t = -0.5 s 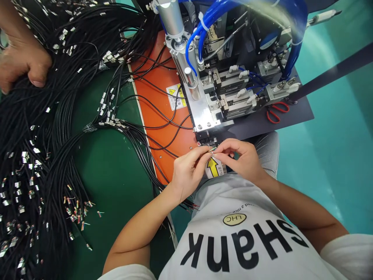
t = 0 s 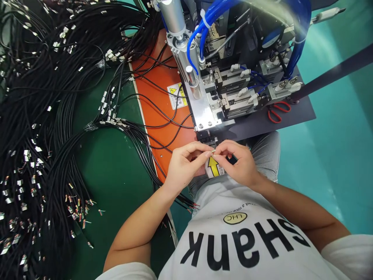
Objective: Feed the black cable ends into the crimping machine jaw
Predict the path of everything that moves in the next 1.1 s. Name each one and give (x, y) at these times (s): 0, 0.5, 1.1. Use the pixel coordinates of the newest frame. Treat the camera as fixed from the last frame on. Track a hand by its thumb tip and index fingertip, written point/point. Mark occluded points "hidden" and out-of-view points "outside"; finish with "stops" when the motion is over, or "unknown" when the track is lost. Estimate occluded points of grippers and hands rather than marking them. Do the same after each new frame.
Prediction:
left hand: (214, 154)/(213, 152) (212, 155)/(209, 153) (188, 208)/(192, 210)
right hand: (216, 155)/(215, 158) (215, 157)/(215, 160) (216, 184)/(216, 186)

